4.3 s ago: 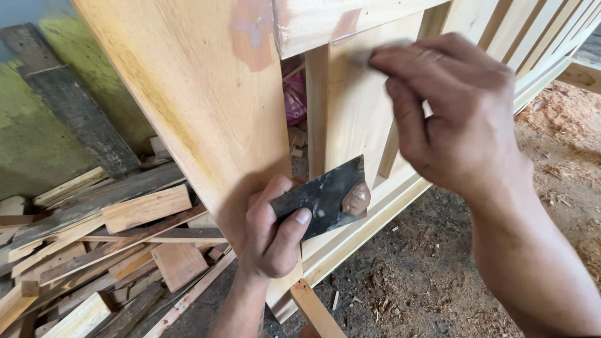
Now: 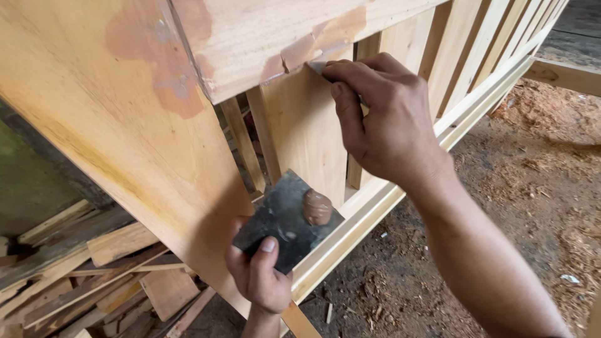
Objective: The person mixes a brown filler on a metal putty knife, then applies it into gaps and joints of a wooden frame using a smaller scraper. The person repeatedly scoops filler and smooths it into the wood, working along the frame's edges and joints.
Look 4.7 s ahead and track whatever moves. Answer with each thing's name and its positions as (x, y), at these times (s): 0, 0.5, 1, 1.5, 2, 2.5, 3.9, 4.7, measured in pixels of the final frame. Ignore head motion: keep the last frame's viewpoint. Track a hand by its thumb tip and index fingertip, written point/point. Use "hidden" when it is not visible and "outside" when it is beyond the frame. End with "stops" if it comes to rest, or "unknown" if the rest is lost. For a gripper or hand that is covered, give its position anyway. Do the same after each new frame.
metal putty plate with brown filler blob: (289, 222) (273, 226) (266, 225) (253, 232) (229, 243) (248, 247) (332, 190) (551, 67)
small metal scraper: (327, 70) (309, 54) (311, 65) (298, 131) (319, 108) (350, 74) outside outside
left hand: (265, 243)/(263, 227) (251, 248)/(237, 221) (244, 247)/(241, 231) (227, 255)/(224, 233) (226, 263)/(213, 260) (231, 262)/(238, 253) (274, 170)/(289, 151) (511, 64)/(493, 65)
right hand: (277, 18)/(260, 1) (274, 62)/(264, 31) (317, 94)/(301, 81) (301, 134)/(291, 129) unknown

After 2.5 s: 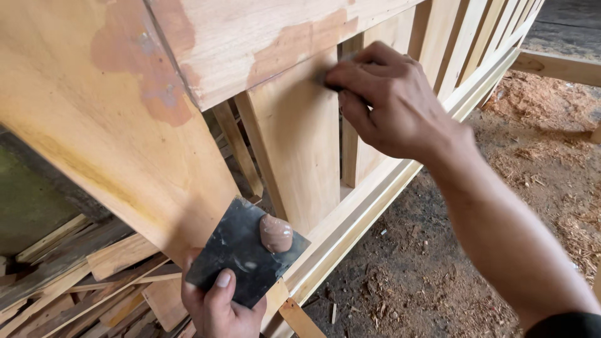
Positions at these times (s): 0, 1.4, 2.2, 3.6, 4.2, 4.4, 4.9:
metal putty plate with brown filler blob: (247, 252) (323, 189) (530, 58) (381, 148) (376, 229) (371, 231) (381, 208)
small metal scraper: (333, 75) outside outside hidden (399, 47) (402, 55) (418, 20)
left hand: (230, 267)/(237, 258) (265, 172)/(280, 153) (491, 57)/(474, 58) (374, 166)/(366, 170) (366, 240)/(348, 239) (360, 248)/(345, 245) (367, 222)/(351, 217)
right hand: (280, 51)/(258, 27) outside outside (435, 81)/(419, 59) (391, 85)/(386, 59) (403, 87)/(393, 68) (410, 51)/(404, 29)

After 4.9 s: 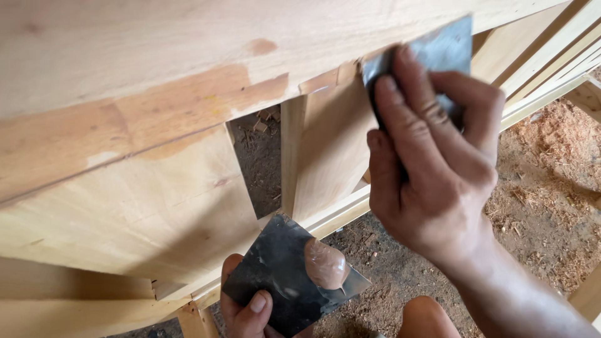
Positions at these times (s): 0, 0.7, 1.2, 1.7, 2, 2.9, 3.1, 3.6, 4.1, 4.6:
metal putty plate with brown filler blob: (292, 275) (305, 195) (293, 210) (240, 258) (225, 277) (204, 303) (202, 320) (306, 286) (317, 293) (333, 326)
small metal scraper: (420, 73) (461, 71) (470, 66) (414, 66) (356, 104) (337, 111) (334, 165) (416, 277) (426, 334) (383, 304)
left hand: (262, 294)/(256, 270) (270, 226)/(259, 180) (255, 240)/(255, 198) (205, 284)/(191, 240) (225, 286)/(194, 300) (193, 322)/(167, 309) outside/(160, 306) (284, 316)/(276, 306) (303, 313)/(296, 303) outside
right hand: (387, 118)/(392, 80) (417, 108)/(427, 74) (441, 102)/(450, 64) (411, 103)/(420, 71) (343, 141)/(355, 96) (300, 164)/(295, 120) (320, 204)/(300, 172) (463, 261)/(426, 246) (456, 330)/(432, 304) (388, 316)/(370, 296)

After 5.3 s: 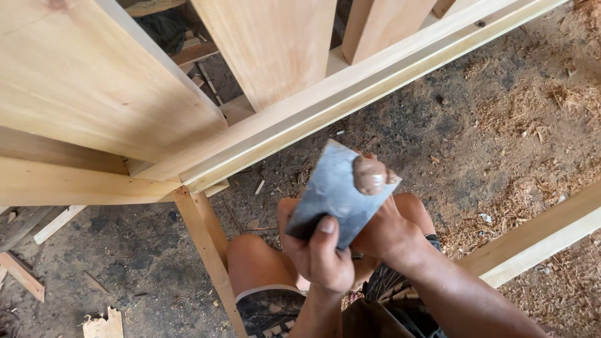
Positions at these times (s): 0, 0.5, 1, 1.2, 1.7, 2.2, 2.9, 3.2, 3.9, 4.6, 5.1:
metal putty plate with brown filler blob: (343, 194) (304, 171) (321, 177) (323, 178) (326, 141) (315, 120) (322, 109) (330, 105) (338, 113) (336, 114) (321, 119)
small metal scraper: (376, 164) (395, 155) (426, 187) (406, 194) (461, 147) outside outside outside outside outside outside
left hand: (322, 223)/(316, 218) (272, 188)/(281, 165) (300, 177)/(308, 159) (308, 180)/(309, 169) (311, 148)/(311, 142) (288, 137)/(279, 102) (296, 122)/(284, 92) (307, 111)/(303, 93) (317, 120)/(309, 95) (316, 120)/(316, 97) (299, 131)/(293, 105)
right hand: (333, 219)/(328, 189) (394, 167)/(382, 150) (414, 231)/(409, 203) (405, 235)/(399, 207) (458, 160)/(437, 141) outside outside outside outside outside outside

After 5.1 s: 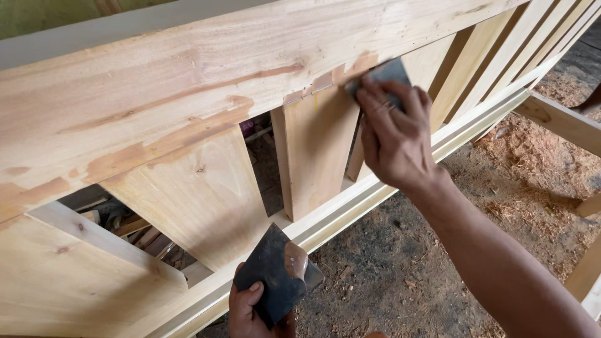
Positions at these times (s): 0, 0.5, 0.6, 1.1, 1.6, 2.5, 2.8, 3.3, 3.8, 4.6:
metal putty plate with brown filler blob: (277, 274) (291, 275) (287, 274) (279, 280) (258, 285) (248, 301) (251, 297) (269, 291) (315, 240) (400, 216)
small metal scraper: (379, 83) (370, 71) (375, 80) (346, 96) (330, 100) (322, 92) (349, 85) (376, 92) (401, 239) (543, 208)
left hand: (257, 289)/(254, 263) (270, 284)/(270, 260) (271, 283)/(270, 260) (255, 291)/(258, 265) (238, 295)/(243, 267) (230, 313)/(233, 283) (231, 309)/(234, 281) (253, 297)/(254, 270) (299, 255)/(295, 247) (376, 220)/(378, 206)
right hand: (347, 92)/(340, 63) (332, 82)/(326, 45) (331, 84)/(324, 49) (309, 74)/(304, 46) (296, 115)/(288, 85) (288, 108)/(277, 81) (316, 99)/(301, 74) (330, 95)/(320, 60) (435, 229)/(405, 215) (568, 267)/(541, 224)

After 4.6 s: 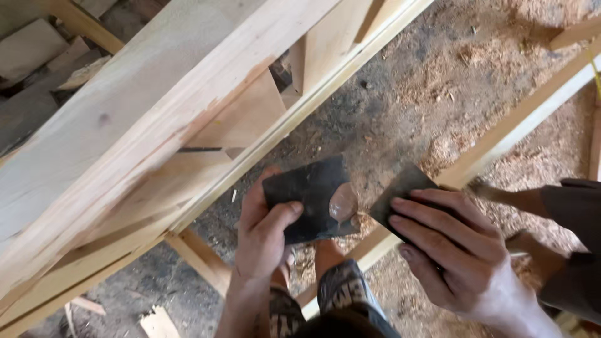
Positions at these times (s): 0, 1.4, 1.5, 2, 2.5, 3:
metal putty plate with brown filler blob: (312, 201) (289, 178) (284, 184) (280, 183) (299, 160) (319, 143)
small metal scraper: (408, 199) (353, 28) (356, 27) (383, 17) outside outside
left hand: (294, 206)/(295, 195) (264, 182)/(266, 159) (261, 183)/(269, 155) (258, 182)/(261, 152) (278, 161)/(274, 125) (296, 149)/(293, 114)
right hand: (402, 243)/(397, 218) (318, 69)/(313, 56) (328, 71)/(321, 60) (347, 59)/(344, 46) (359, 30)/(359, 17) (366, 16)/(366, 3)

